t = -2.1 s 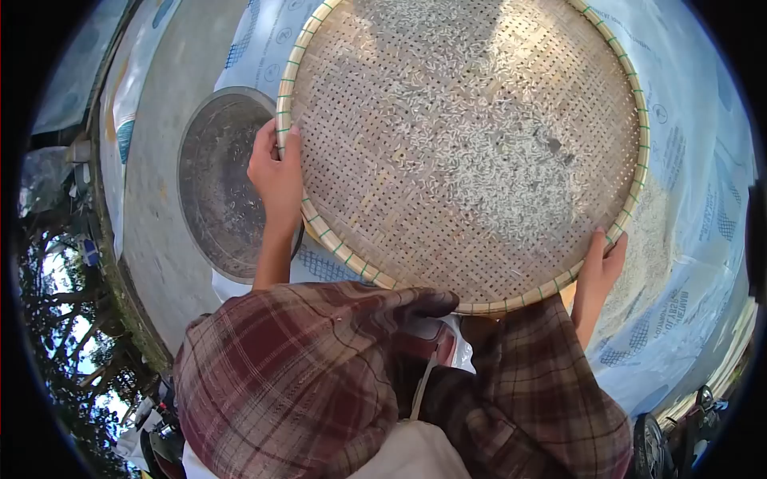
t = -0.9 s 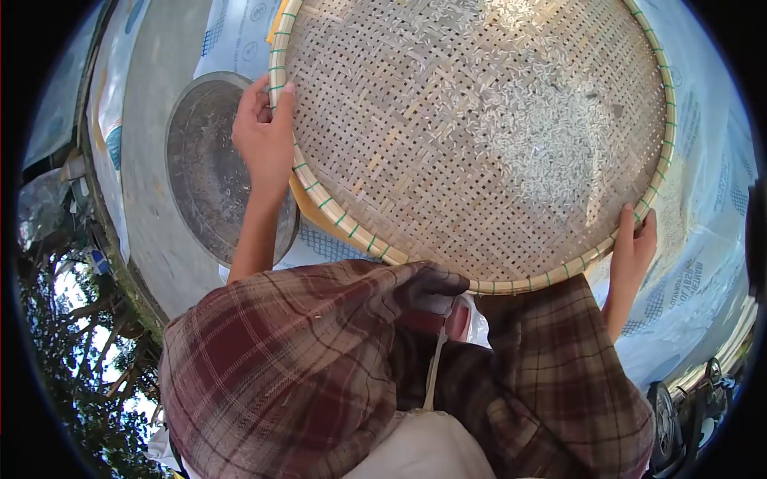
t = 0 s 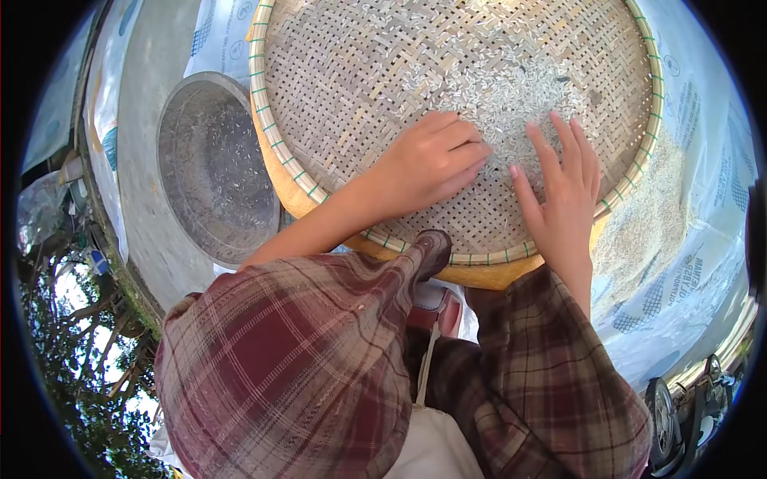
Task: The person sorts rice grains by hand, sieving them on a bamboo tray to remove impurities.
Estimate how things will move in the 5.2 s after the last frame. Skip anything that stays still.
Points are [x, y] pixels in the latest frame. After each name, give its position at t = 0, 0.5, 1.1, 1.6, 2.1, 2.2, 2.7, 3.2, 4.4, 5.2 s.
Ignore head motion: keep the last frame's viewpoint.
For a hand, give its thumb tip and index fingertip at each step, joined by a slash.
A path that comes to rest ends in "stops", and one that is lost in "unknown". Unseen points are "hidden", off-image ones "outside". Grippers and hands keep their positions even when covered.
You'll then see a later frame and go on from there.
round woven bamboo sieve tray: [455, 74] [455, 74] [455, 74] [455, 74] [455, 74] [455, 74] [455, 74] [455, 74] [444, 44] [490, 59]
left hand: [475, 166]/[489, 154] [470, 157]/[475, 148] [216, 155]/[219, 153] [196, 85]/[192, 71] outside outside outside outside [247, 49]/[236, 46] [274, 44]/[266, 36]

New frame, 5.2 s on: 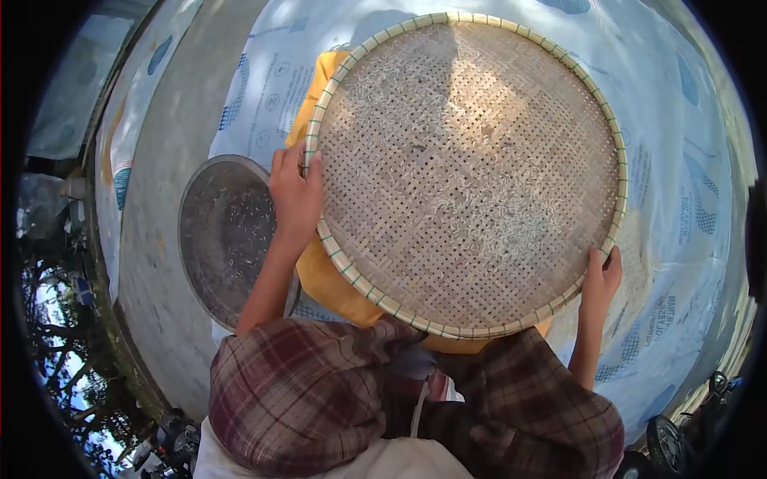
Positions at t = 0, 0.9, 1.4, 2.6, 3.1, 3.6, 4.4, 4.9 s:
round woven bamboo sieve tray: [466, 175] [431, 167] [455, 182] [428, 171] stops
left hand: [313, 157]/[305, 146] [275, 161]/[261, 152] [306, 173]/[299, 165] [290, 172]/[285, 177] [443, 198]/[442, 186] [470, 215]/[471, 206] [459, 196]/[457, 195] [461, 199]/[464, 191]
right hand: [585, 245]/[586, 252] [552, 253]/[558, 242] [585, 257]/[589, 254] [536, 252]/[550, 264] [537, 251]/[550, 264] [549, 235]/[575, 215] [503, 199]/[505, 181] [505, 188]/[508, 184]

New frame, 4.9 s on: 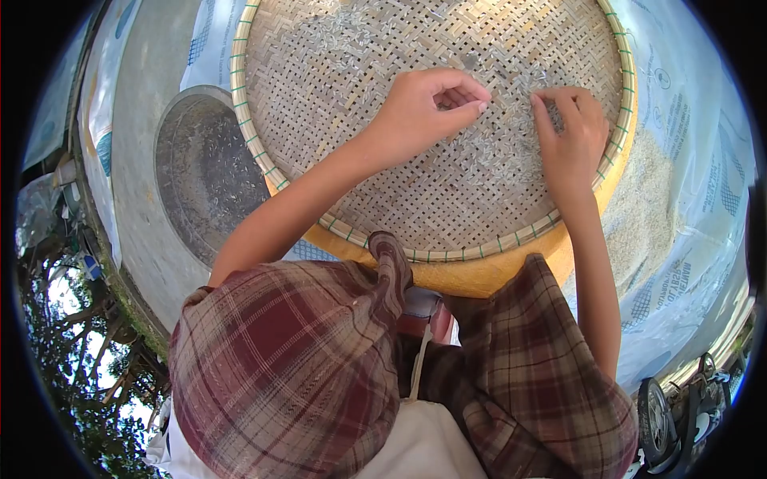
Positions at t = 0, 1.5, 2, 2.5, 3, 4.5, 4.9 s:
left hand: [480, 109]/[483, 99] [481, 97]/[512, 109] [473, 88]/[502, 89] [464, 127]/[512, 98] [469, 125]/[518, 101] [470, 126]/[493, 105] [476, 128]/[494, 146]
right hand: [537, 102]/[542, 98] [496, 145]/[494, 133] [553, 139]/[563, 111] [514, 155]/[520, 132] [537, 143]/[484, 129] [521, 170]/[522, 161] [537, 164]/[542, 157]

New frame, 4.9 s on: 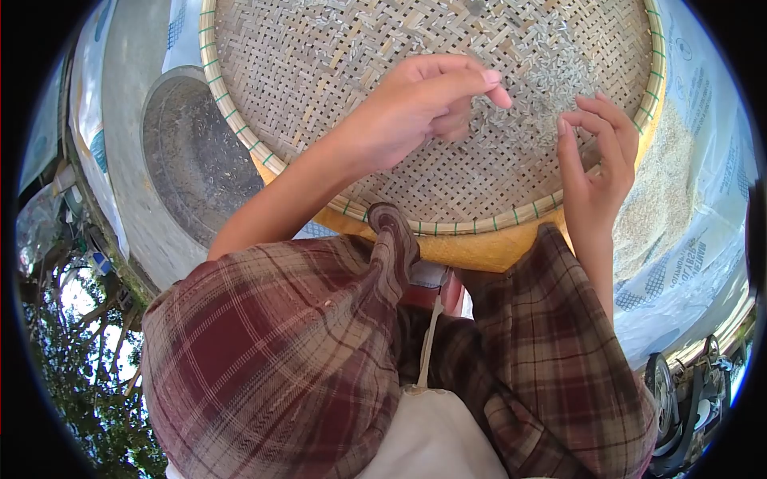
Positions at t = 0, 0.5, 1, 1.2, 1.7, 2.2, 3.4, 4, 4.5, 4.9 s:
left hand: [489, 81]/[512, 104] [477, 125]/[493, 115] [474, 68]/[495, 86] [477, 72]/[506, 88] [402, 2]/[460, 22] outside [297, 4]/outside outside [289, 8]/outside [253, 11]/outside
right hand: [561, 127]/[567, 119] [562, 123]/[567, 115] [541, 107]/[548, 95] [492, 126]/[489, 108] [571, 122]/[600, 70] [597, 125]/[610, 91] [588, 132]/[595, 92] [588, 131]/[593, 92] [592, 132]/[593, 93] [596, 130]/[592, 95]

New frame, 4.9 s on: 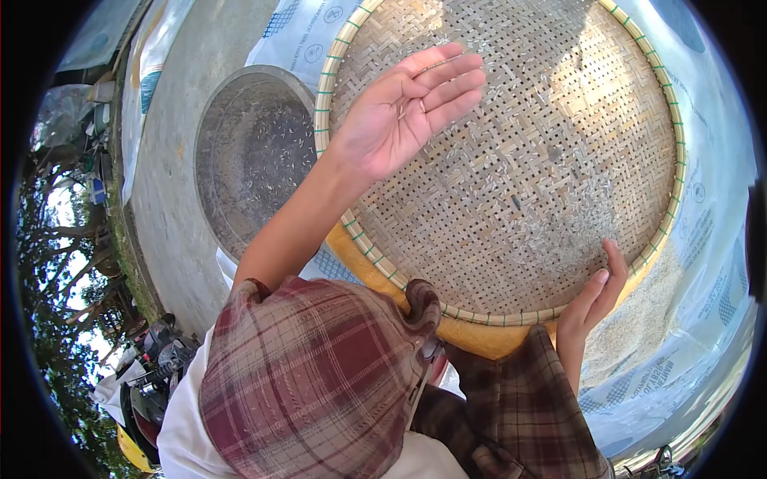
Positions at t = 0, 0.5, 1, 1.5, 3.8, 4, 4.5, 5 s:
left hand: [417, 90]/[460, 52] [375, 55]/[377, 60] [426, 121]/[423, 116] [425, 112]/[419, 107] [447, 101]/[460, 107] [457, 98]/[502, 99] [448, 104]/[493, 80] [417, 68]/[415, 90]

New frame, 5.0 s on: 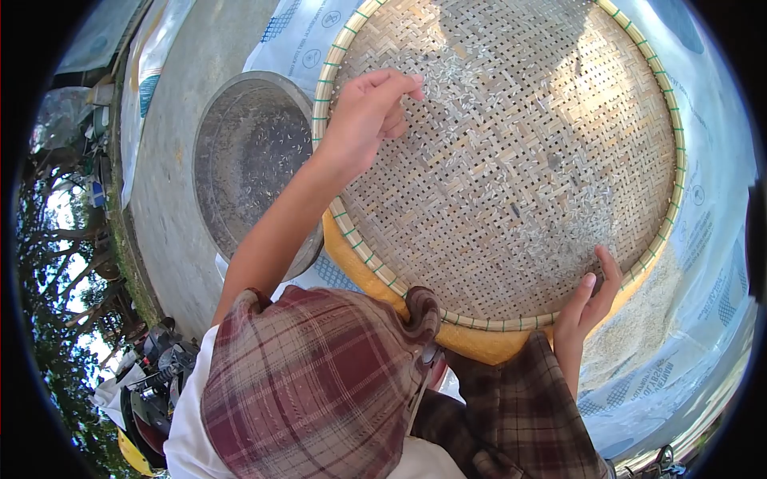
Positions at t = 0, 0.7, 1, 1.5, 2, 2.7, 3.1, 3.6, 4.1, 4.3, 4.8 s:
left hand: [415, 76]/[413, 99] [478, 81]/[474, 78] [475, 82]/[482, 88] [471, 108]/[472, 110] [286, 81]/[282, 89] [282, 152]/[278, 150] [356, 92]/[339, 53] [446, 186]/[459, 135] [329, 108]/[314, 103] [342, 120]/[325, 103] [355, 129]/[349, 110]
right hand: [590, 275]/[602, 248] [588, 275]/[601, 249] [588, 274]/[601, 249] [589, 275]/[601, 249] [588, 274]/[601, 248] [578, 267]/[598, 244] [566, 252]/[609, 227] [551, 275]/[574, 238] [611, 282]/[621, 294] [612, 286]/[612, 299] [611, 283]/[614, 273]

